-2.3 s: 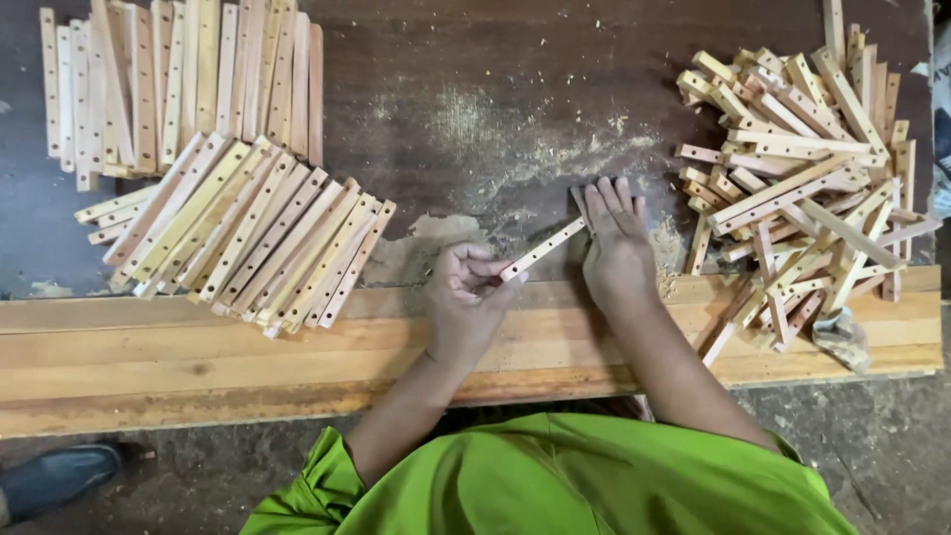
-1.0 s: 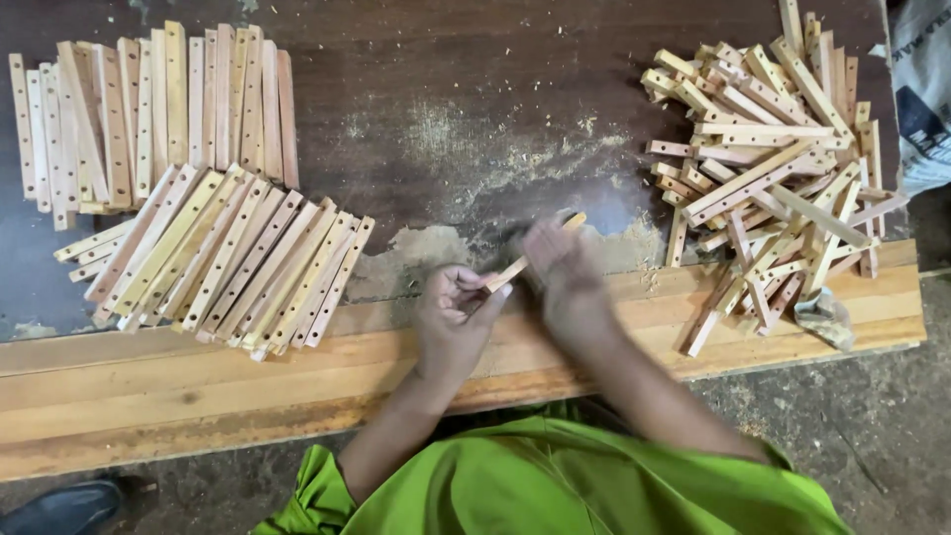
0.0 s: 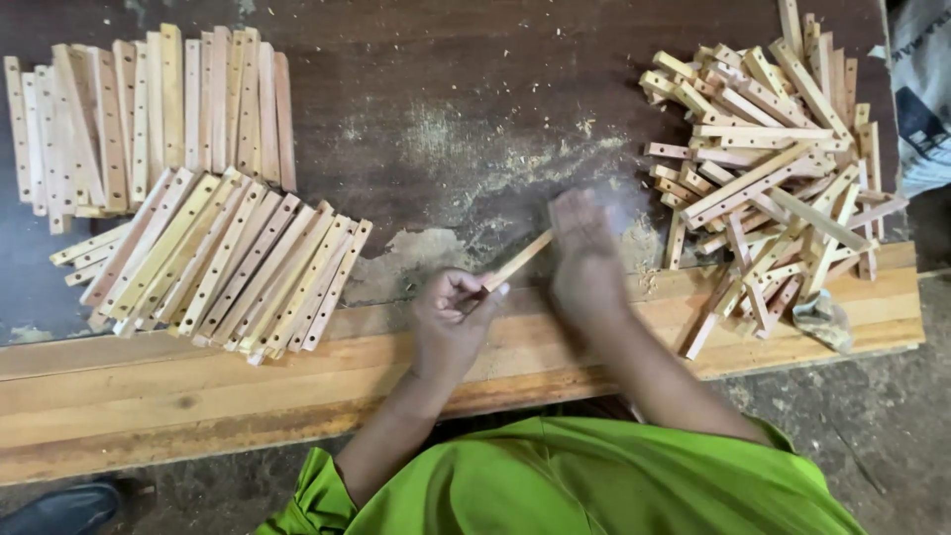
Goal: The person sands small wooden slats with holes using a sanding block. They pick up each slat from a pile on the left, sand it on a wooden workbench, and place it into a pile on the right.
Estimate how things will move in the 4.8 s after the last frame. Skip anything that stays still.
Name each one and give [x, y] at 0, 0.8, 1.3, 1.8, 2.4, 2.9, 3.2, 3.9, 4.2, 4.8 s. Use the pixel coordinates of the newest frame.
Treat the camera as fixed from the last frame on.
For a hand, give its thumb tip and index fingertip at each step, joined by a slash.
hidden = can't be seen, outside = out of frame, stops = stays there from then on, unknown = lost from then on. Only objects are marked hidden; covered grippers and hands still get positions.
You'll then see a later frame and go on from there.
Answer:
small flat sanding block: [566, 220] [528, 263] [555, 218] [564, 208] [584, 214] [561, 198] [338, 202] [597, 259] [657, 281] [648, 272]
yellowish wooden slat with holes: [530, 251] [539, 249] [532, 256] [530, 248] [545, 252] [493, 257] [281, 277] hidden hidden hidden
pinkish wooden slat with holes: [682, 152] [682, 152] [682, 152] [682, 152] [682, 152] [682, 152] [682, 152] [682, 152] [682, 152] [569, 235]
left hand: [504, 294]/[477, 296] [503, 295]/[484, 299] [505, 294]/[487, 306] [511, 289]/[485, 280] [508, 294]/[510, 302] [464, 307]/[450, 303] [252, 336]/[236, 338] [367, 307]/[350, 306] [630, 188]/[640, 153] [537, 267]/[536, 255]
right hand: [574, 262]/[551, 215] [553, 289]/[517, 248] [583, 262]/[554, 219] [575, 232]/[563, 196] [591, 244]/[572, 207] [554, 216]/[538, 181] [364, 227]/[333, 197] [587, 259]/[594, 248] [643, 265]/[657, 272] [639, 266]/[643, 251]

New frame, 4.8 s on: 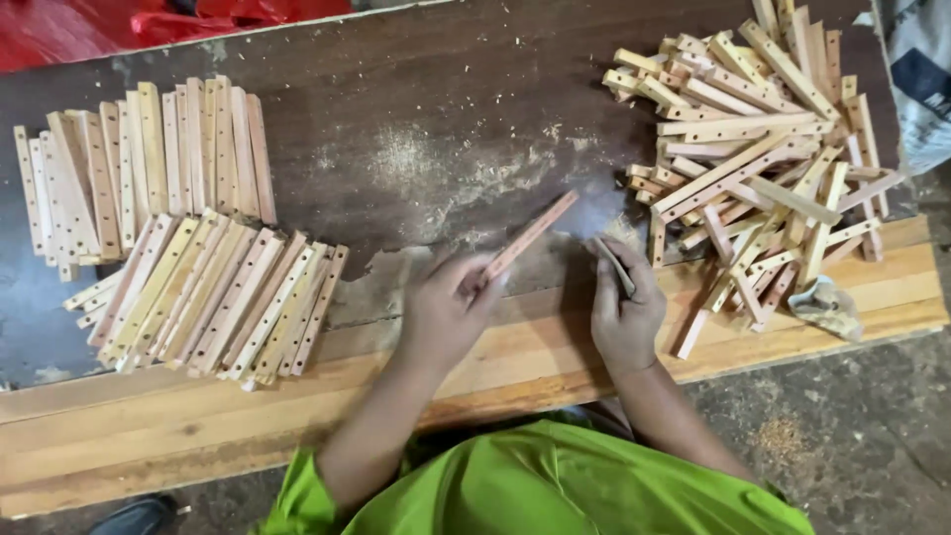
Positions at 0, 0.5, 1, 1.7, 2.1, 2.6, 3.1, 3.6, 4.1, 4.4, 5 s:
small flat sanding block: [615, 266] [530, 225] [506, 237] [508, 223] [500, 227] [495, 218] [468, 279] [504, 248] [524, 222] [489, 249] [490, 275]
pinkish wooden slat with holes: [529, 236] [489, 275] [479, 280] [480, 275] [479, 275] [472, 263] [475, 262] [471, 279] [481, 272] [475, 263] [490, 265]
left hand: [500, 271]/[497, 259] [463, 323]/[451, 309] [459, 319]/[446, 307] [462, 320]/[451, 309] [461, 318]/[449, 309] [455, 314]/[450, 305] [436, 304]/[426, 300] [449, 318]/[423, 324] [453, 315]/[426, 325] [445, 315]/[424, 323] [454, 319]/[436, 312]
right hand: [607, 260]/[608, 246] [550, 258]/[527, 219] [517, 268]/[492, 227] [535, 264]/[490, 228] [537, 257]/[495, 226] [519, 235]/[494, 193] [486, 301]/[456, 264] [526, 270]/[491, 239] [538, 255]/[515, 216] [529, 246]/[503, 208] [504, 309]/[471, 275]

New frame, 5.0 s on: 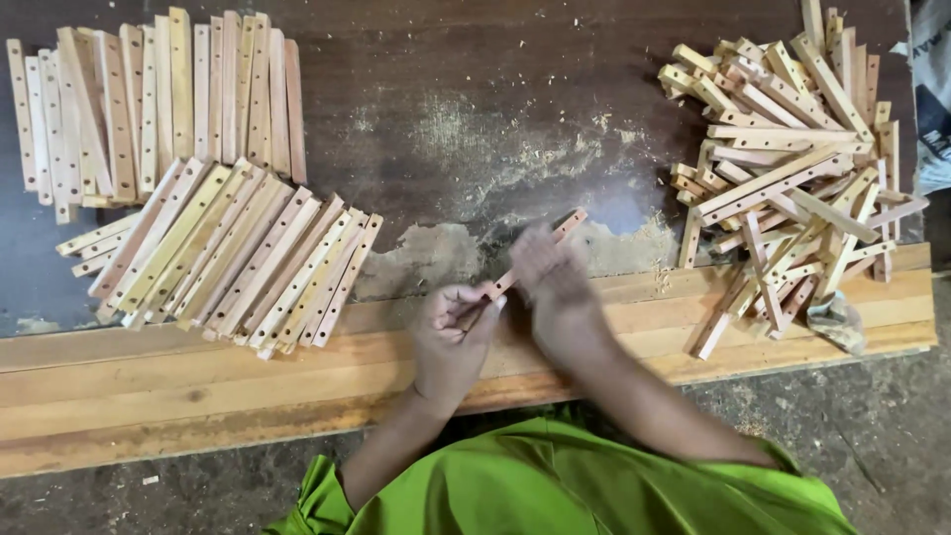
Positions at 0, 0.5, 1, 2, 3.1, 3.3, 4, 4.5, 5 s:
small flat sanding block: [525, 263] [563, 218] [562, 210] [572, 201] [461, 207] [635, 242] [686, 289] [567, 256] [540, 267]
pinkish wooden slat with holes: [536, 253] [527, 263] [525, 255] [531, 261] [249, 268] [249, 268] hidden hidden hidden
tan wooden slat with holes: [764, 178] [764, 178] [764, 178] [764, 178] [764, 178] [764, 178] [640, 206] [528, 290] [533, 288]
left hand: [498, 303]/[480, 295] [498, 303]/[480, 308] [503, 303]/[478, 290] [488, 307]/[483, 302] [245, 360]/[150, 355] [517, 285]/[511, 254] [591, 242]/[598, 223] [489, 323]/[481, 301] [492, 323]/[486, 305]
right hand: [535, 298]/[505, 262] [571, 258]/[551, 218] [570, 232]/[558, 190] [572, 227]/[563, 199] [466, 220]/[456, 177] [629, 246]/[632, 214] [679, 288]/[683, 267] [576, 286]/[561, 241] [560, 301]/[541, 259]

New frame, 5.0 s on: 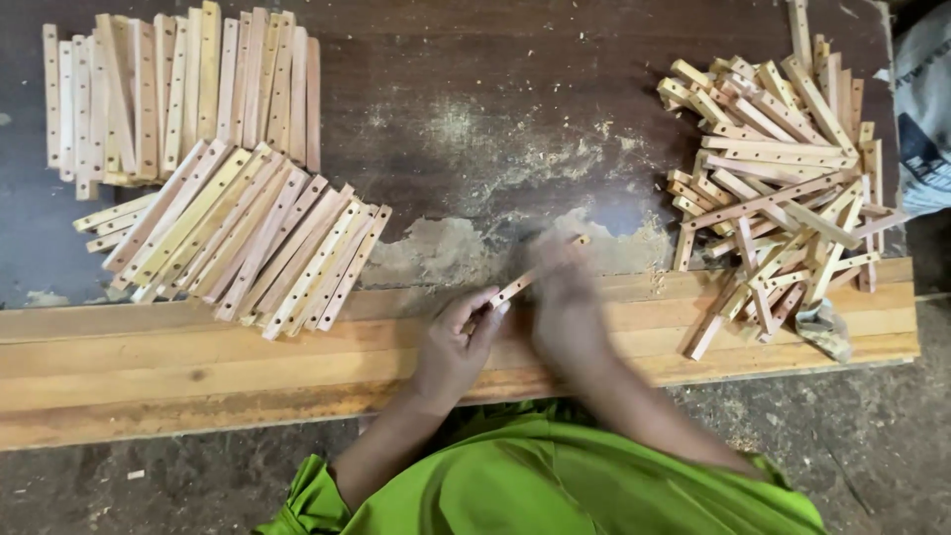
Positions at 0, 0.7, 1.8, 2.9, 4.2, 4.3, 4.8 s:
small flat sanding block: [544, 259] [573, 226] [532, 248] [546, 244] [533, 262] [496, 294] [546, 239]
left hand: [497, 307]/[492, 288] [496, 309]/[494, 292] [491, 306]/[491, 291] [499, 311]/[478, 308] [492, 304]/[472, 294] [494, 303]/[470, 300] [500, 309]/[476, 307]
right hand: [562, 292]/[545, 251] [582, 261]/[568, 219] [550, 287]/[514, 246] [554, 277]/[532, 237] [553, 291]/[530, 253] [522, 311]/[499, 271] [564, 277]/[536, 232]

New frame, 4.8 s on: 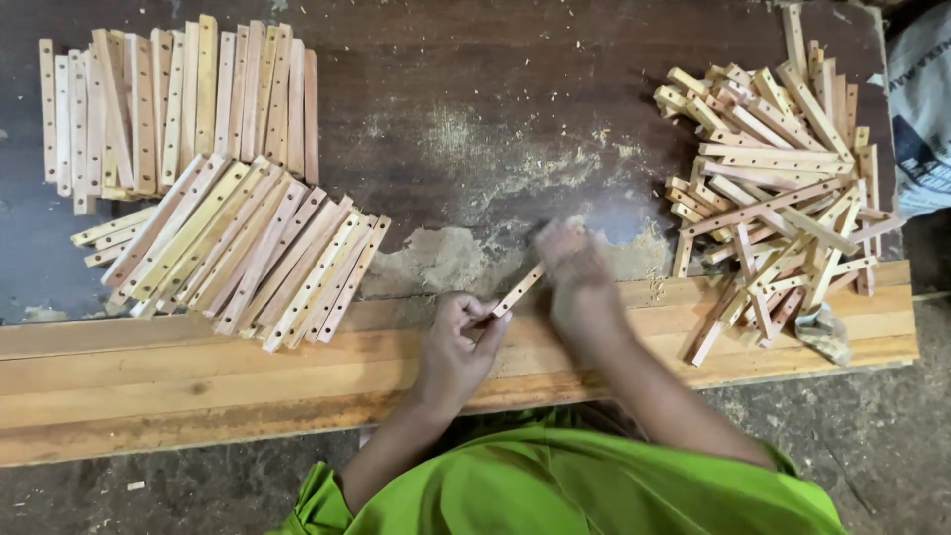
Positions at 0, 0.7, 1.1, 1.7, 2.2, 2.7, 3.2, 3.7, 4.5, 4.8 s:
small flat sanding block: [548, 248] [496, 310] [575, 229] [517, 289] [535, 299] [453, 200] [291, 207] [611, 255] [675, 287] [581, 279]
tan wooden slat with holes: [533, 275] [541, 270] [533, 268] [549, 276] [558, 281] [384, 260] [254, 267] hidden hidden hidden
pale wooden slat with holes: hidden hidden hidden hidden hidden hidden hidden hidden [625, 216] [556, 283]
left hand: [504, 319]/[480, 317] [498, 323]/[477, 320] [499, 305]/[484, 301] [500, 320]/[480, 319] [520, 324]/[517, 333] [355, 326]/[346, 323] [212, 320]/[136, 304] [487, 290]/[472, 255] [588, 242]/[587, 222] [519, 314]/[507, 300]
right hand: [568, 285]/[539, 241] [520, 318]/[497, 283] [584, 255]/[571, 213] [546, 308]/[522, 271] [566, 333]/[529, 295] [451, 210]/[437, 178] [304, 220]/[273, 188] [594, 253]/[597, 231] [679, 288]/[680, 271] [582, 304]/[571, 270]

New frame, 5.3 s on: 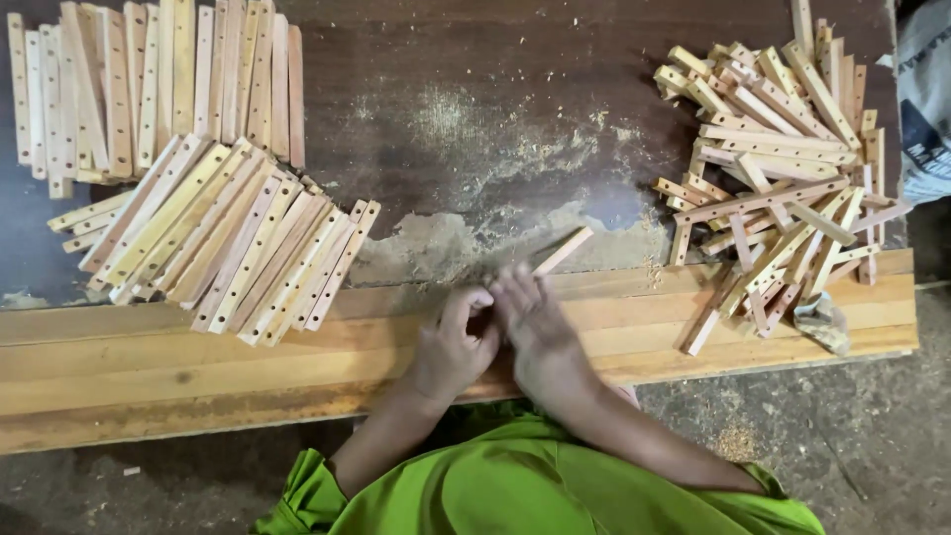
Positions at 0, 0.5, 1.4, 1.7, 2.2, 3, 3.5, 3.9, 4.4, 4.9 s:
small flat sanding block: [502, 297] [532, 281] [574, 238] [583, 229] [546, 266] [595, 217] [548, 274] [541, 275] [586, 225] [565, 253]
pale wooden slat with holes: [547, 265] [550, 267] [543, 270] [544, 260] [562, 261] [554, 252] [566, 261] [566, 259] [557, 261] [565, 260]
left hand: [501, 302]/[495, 298] [503, 309]/[490, 304] [510, 305]/[498, 297] [513, 296]/[500, 283] [520, 302]/[511, 297] [522, 296]/[504, 282] [520, 303]/[516, 290] [518, 303]/[515, 297] [520, 302]/[510, 292] [527, 302]/[500, 314]
right hand: [541, 318]/[514, 278] [550, 314]/[521, 272] [572, 289]/[553, 251] [593, 269]/[569, 228] [563, 281]/[550, 244] [607, 240]/[601, 199] [563, 304]/[539, 266] [554, 306]/[530, 269] [578, 254]/[571, 214] [581, 279]/[562, 238]

